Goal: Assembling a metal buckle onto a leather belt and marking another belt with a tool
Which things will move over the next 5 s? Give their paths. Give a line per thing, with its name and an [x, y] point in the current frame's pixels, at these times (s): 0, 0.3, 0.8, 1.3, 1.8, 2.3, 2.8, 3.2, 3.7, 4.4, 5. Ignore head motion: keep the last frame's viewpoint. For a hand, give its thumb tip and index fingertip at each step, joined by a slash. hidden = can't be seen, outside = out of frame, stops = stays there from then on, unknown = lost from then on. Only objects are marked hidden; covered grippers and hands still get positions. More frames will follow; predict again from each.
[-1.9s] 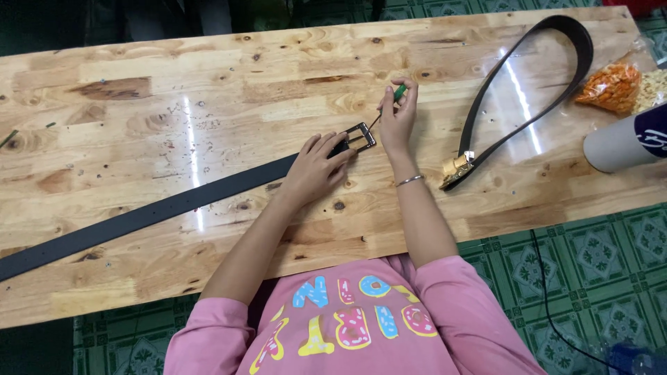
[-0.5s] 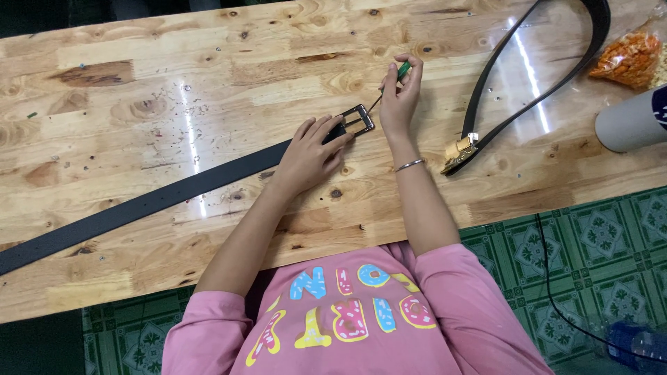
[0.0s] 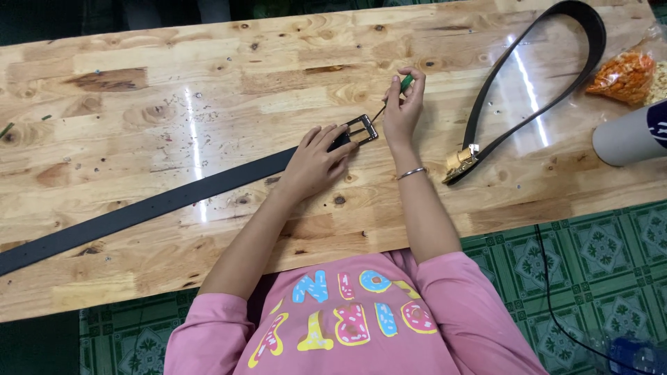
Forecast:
right hand: [395, 78]/[398, 74] [400, 78]/[404, 73] [394, 80]/[398, 73] [389, 79]/[393, 73] [391, 79]/[394, 72] [391, 79]/[393, 75] [388, 83]/[386, 77] [384, 86]/[381, 80] [391, 80]/[392, 75] [389, 80]/[393, 77] [386, 79]/[396, 76]

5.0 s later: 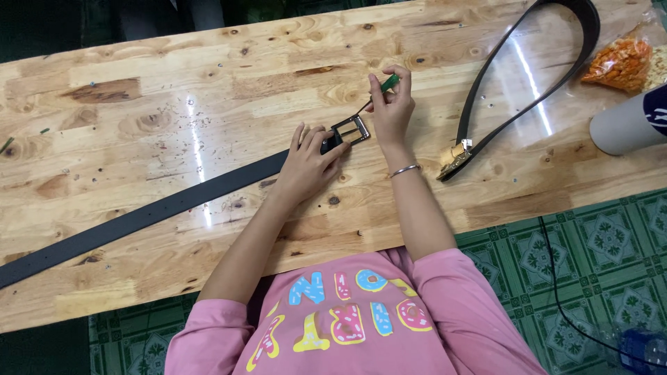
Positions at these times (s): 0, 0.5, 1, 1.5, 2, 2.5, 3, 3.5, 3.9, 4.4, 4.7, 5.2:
green-handled screwdriver: [379, 93] [383, 94] [381, 95] [381, 96] [365, 95] [336, 112] [332, 116] stops
left hand: [341, 158]/[347, 143] [341, 158]/[348, 143] [342, 159]/[349, 143] [342, 159]/[349, 143] [328, 154]/[315, 134] stops
right hand: [372, 78]/[382, 75] [379, 77]/[383, 73] [375, 78]/[380, 73] [375, 79]/[380, 73] [364, 84]/[372, 67] [334, 103]/[333, 85] [326, 106]/[325, 89] [324, 106]/[325, 92] [328, 105]/[325, 104] [323, 103]/[325, 94] [315, 109]/[321, 103] [321, 104]/[326, 89]

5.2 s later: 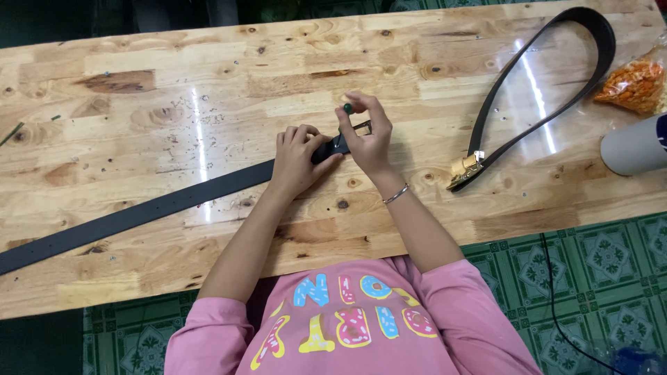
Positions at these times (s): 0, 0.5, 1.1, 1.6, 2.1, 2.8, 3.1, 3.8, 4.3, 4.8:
right hand: [339, 108]/[346, 93] [343, 108]/[339, 99] [335, 111]/[337, 104] [340, 103]/[342, 86] [340, 106]/[338, 97] [326, 116]/[328, 108] [336, 110]/[332, 104] [336, 107]/[333, 97] [330, 113]/[327, 96] [330, 115]/[327, 102]

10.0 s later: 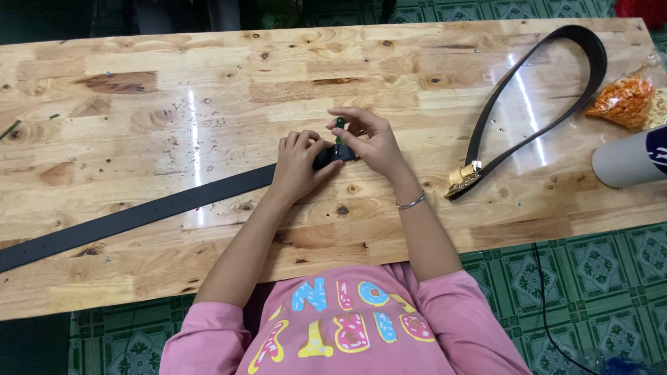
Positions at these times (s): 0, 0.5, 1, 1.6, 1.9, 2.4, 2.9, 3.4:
right hand: [331, 130]/[329, 106] [335, 123]/[335, 106] [338, 123]/[335, 107] [341, 122]/[334, 107] [339, 124]/[331, 110] [337, 124]/[329, 113] [332, 125]/[328, 115] [342, 121]/[328, 99]

